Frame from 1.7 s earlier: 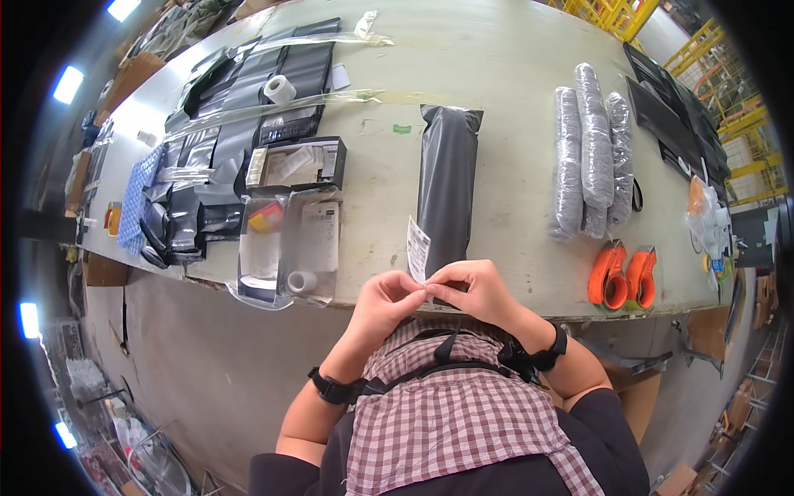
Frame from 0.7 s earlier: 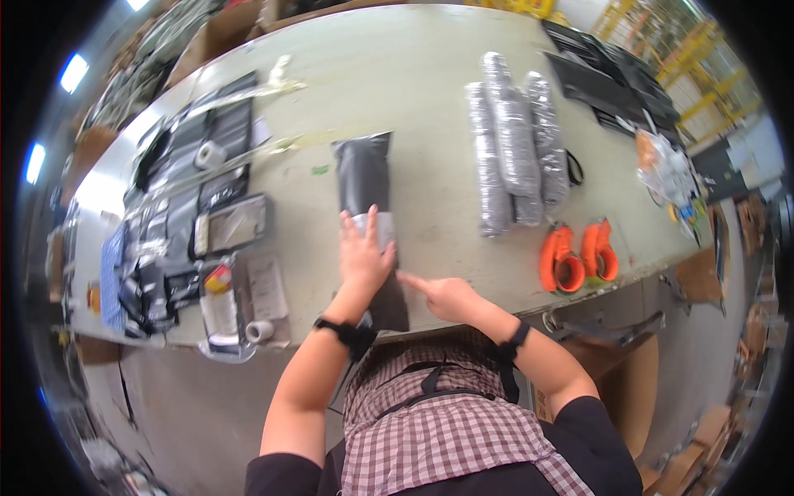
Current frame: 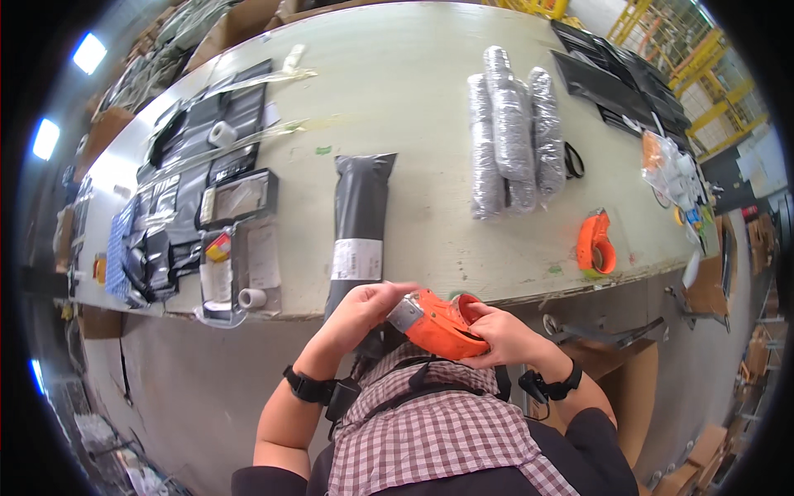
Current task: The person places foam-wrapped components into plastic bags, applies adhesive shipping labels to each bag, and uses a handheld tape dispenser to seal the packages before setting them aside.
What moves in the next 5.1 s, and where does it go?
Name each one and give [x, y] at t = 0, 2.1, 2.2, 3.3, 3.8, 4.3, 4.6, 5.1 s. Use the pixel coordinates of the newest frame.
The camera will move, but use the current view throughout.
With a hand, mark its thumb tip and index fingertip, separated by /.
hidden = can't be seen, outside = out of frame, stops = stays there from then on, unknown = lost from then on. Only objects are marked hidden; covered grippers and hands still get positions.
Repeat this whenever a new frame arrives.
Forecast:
dark gray plastic mailer bag: [359, 242] [356, 258] [364, 256] hidden hidden hidden hidden hidden
orange tape dispenser: [437, 325] [527, 299] [548, 264] [540, 251] stops
plastic-wrapped gray roll: [507, 115] [507, 115] [507, 115] [508, 113] [445, 188] [455, 212] [474, 249] [460, 285]
dark gray plastic mailer bag: hidden hidden hidden hidden [253, 159] [308, 196] [404, 232] [390, 175]
left hand: [388, 286]/[400, 276] [325, 324]/[342, 326] [338, 326]/[349, 324] [280, 243]/[284, 246] [239, 166]/[240, 161] [342, 227]/[333, 219] [414, 255]/[423, 239] [420, 213]/[426, 208]
right hand: [468, 357]/[469, 338] [524, 303]/[532, 307] [537, 276]/[551, 273] [501, 112]/[511, 72] [473, 256]/[466, 207] [461, 279]/[484, 223] [492, 326]/[512, 269] [493, 350]/[488, 299]

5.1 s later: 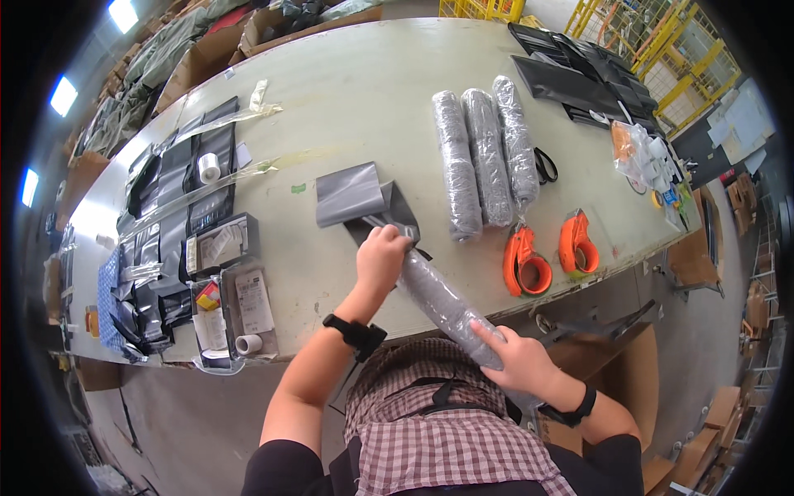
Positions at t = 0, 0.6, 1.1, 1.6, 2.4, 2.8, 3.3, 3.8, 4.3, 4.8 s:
plastic-wrapped gray roll: [449, 310] [401, 320] hidden hidden hidden hidden hidden hidden hidden hidden
dark gray plastic mailer bag: [367, 207] [352, 197] [367, 231] [362, 225] [345, 223] [338, 225] [339, 218] [338, 216] [339, 220] [342, 224]
small clear packet: hidden hidden hidden hidden [232, 241] [346, 295] hidden hidden hidden hidden
left hand: [401, 242]/[406, 237] [360, 282]/[356, 280] [368, 324]/[367, 327] [377, 327]/[370, 339] [229, 250]/[224, 244] [318, 300]/[319, 294] [349, 302]/[345, 299] [347, 299]/[343, 296] [378, 302]/[377, 297] [335, 400]/[335, 397]
right hand: [490, 366]/[479, 319] [407, 268]/[417, 260] [420, 323]/[421, 322] [394, 323]/[396, 316] [375, 332]/[369, 300] [371, 320]/[365, 331] [367, 288]/[359, 301] [362, 282]/[358, 299] [386, 288]/[384, 296] [395, 284]/[396, 300]

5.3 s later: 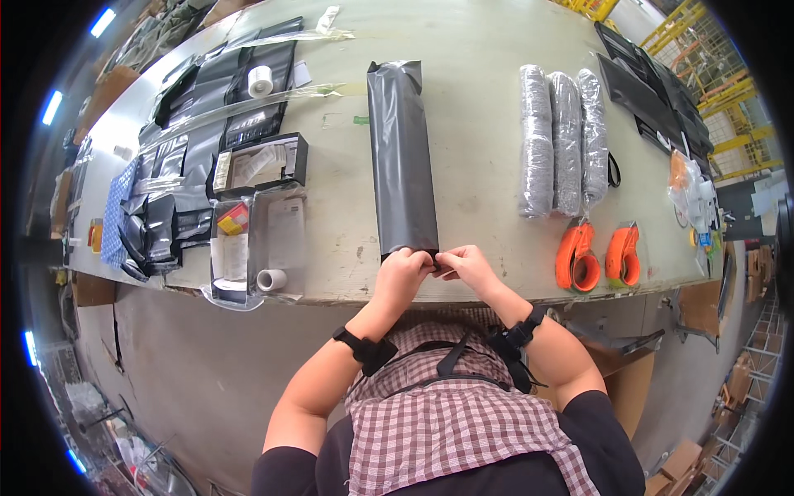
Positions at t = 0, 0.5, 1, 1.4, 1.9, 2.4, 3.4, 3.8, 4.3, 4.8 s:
dark gray plastic mailer bag: [403, 161] [401, 163] [408, 169] [407, 149] [400, 141] [369, 178] stops
white shipping label: [287, 229] [287, 229] [287, 229] [287, 229] [287, 229] [287, 229] [407, 218] [407, 225] [402, 227] [410, 241]
left hand: [431, 264]/[428, 257] [427, 273]/[427, 268] [331, 336]/[336, 322] [394, 233]/[398, 232] [378, 207]/[375, 216] [343, 232]/[333, 215] [394, 254]/[401, 233] [386, 276]/[390, 269] [387, 273]/[388, 272] [393, 269]/[392, 269]
right hand: [438, 251]/[432, 261] [437, 249]/[432, 259] [469, 237]/[462, 229] [457, 229]/[462, 228] [434, 209]/[440, 214] [452, 258]/[458, 238] [424, 217]/[409, 220] [419, 202]/[421, 198] [412, 205]/[417, 201] [404, 248]/[410, 234]

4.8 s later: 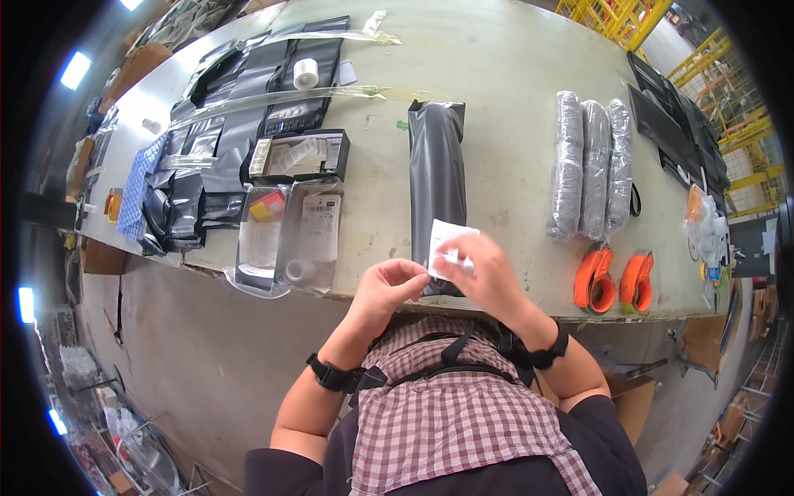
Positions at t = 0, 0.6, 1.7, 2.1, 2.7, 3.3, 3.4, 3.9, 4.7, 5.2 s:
orange tape dispenser: [594, 279] [594, 279] [601, 281] [512, 343] [473, 344] [414, 350] [402, 352] [445, 342] [597, 280] [597, 280]
dark gray plastic mailer bag: [438, 192] [438, 192] [459, 229] [458, 230] [441, 234] [401, 232] [392, 234] [439, 237] [435, 225] [487, 94]
white shipping label: [452, 248] [515, 163] [442, 250] [450, 254] [440, 250] [428, 247] [426, 246] [415, 243] hidden hidden
left hand: [429, 274]/[428, 273] [303, 373]/[304, 373] [434, 289]/[439, 250] [456, 304]/[458, 281] [399, 314]/[394, 304] [366, 302]/[403, 313] [360, 302]/[392, 307] [400, 305]/[404, 307] [434, 297]/[442, 297] [411, 280]/[416, 272]
right hand: [442, 254]/[449, 242] [517, 178]/[508, 167] [571, 299]/[577, 303] [512, 364]/[514, 351] [473, 345]/[491, 340] [422, 345]/[441, 341] [416, 348]/[433, 343] [455, 340]/[472, 345] [484, 309]/[506, 287] [510, 165]/[507, 140]

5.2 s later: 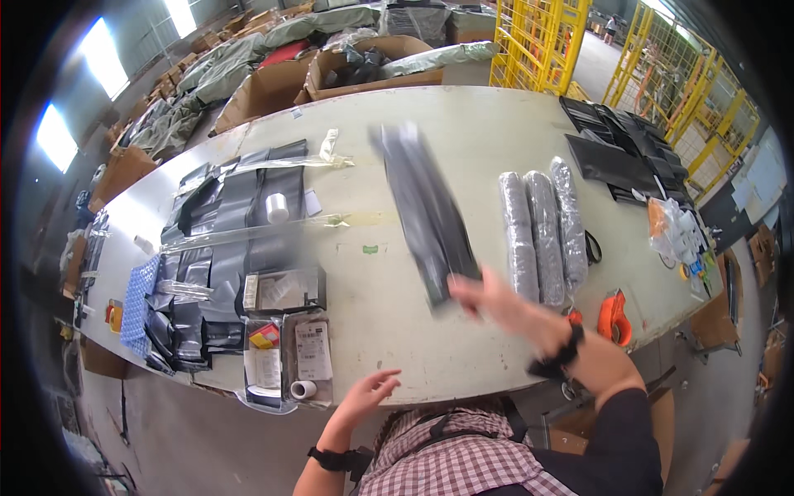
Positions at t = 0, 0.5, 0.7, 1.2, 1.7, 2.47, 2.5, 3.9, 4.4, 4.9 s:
plastic-wrapped gray roll: [517, 238] [524, 245] [503, 293] [512, 312] [508, 316] [509, 333] [509, 333] [505, 380] [504, 389] [439, 364]
dark gray plastic mailer bag: hidden hidden [271, 243] [274, 245] [251, 279] [438, 293] [438, 293] [426, 278] [421, 258] [423, 251]
left hand: [398, 384]/[402, 375] [263, 274]/[263, 279] [258, 251]/[258, 245] [249, 261]/[250, 253] [254, 308]/[257, 281] [317, 219]/[298, 203] [304, 215]/[281, 199] [445, 350]/[448, 341] [449, 317]/[448, 308] [412, 324]/[412, 315]
right hand: [453, 277]/[451, 250] [518, 269]/[517, 246] [507, 327]/[501, 303] [507, 356]/[505, 327] [505, 356]/[524, 312] [516, 381]/[540, 340] [516, 381]/[540, 341] [543, 446]/[547, 403] [540, 424]/[533, 400] [454, 381]/[454, 374]

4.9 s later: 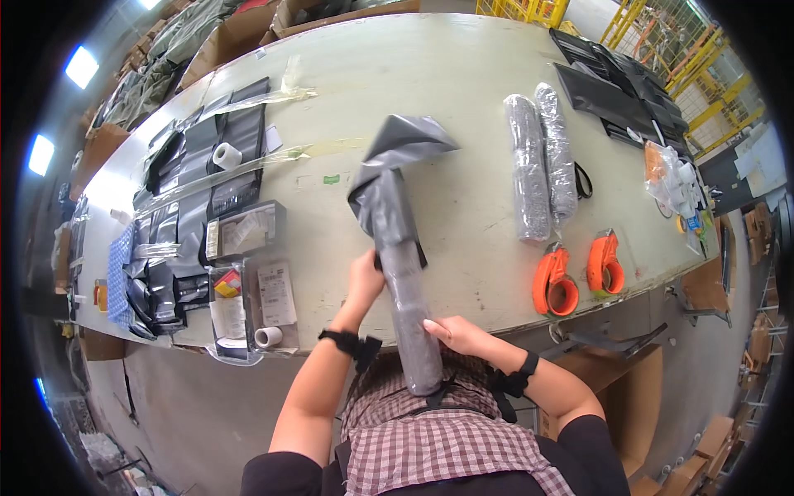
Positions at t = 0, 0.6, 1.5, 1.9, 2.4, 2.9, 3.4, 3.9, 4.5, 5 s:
dark gray plastic mailer bag: [390, 180] [407, 257] [404, 208] [405, 209] [395, 205] [396, 202] [397, 207] [396, 207] [380, 240] [391, 231]
small clear packet: hidden hidden [253, 231] [249, 232] [417, 310] hidden hidden hidden hidden hidden
left hand: [379, 260]/[379, 250] [382, 349]/[387, 346] [248, 238]/[241, 231] [248, 239]/[242, 230] [389, 307]/[392, 301] [401, 290]/[397, 290] [430, 297]/[430, 289] [427, 304]/[429, 300] [382, 349]/[383, 344] [358, 378]/[359, 375]
right hand: [423, 324]/[427, 315] [442, 344]/[442, 341] [424, 314]/[411, 297] [437, 320]/[430, 297] [422, 312]/[416, 319] [414, 285]/[407, 297] [443, 285]/[436, 294] [440, 285]/[428, 298] [395, 271]/[401, 262] [408, 303]/[411, 303]

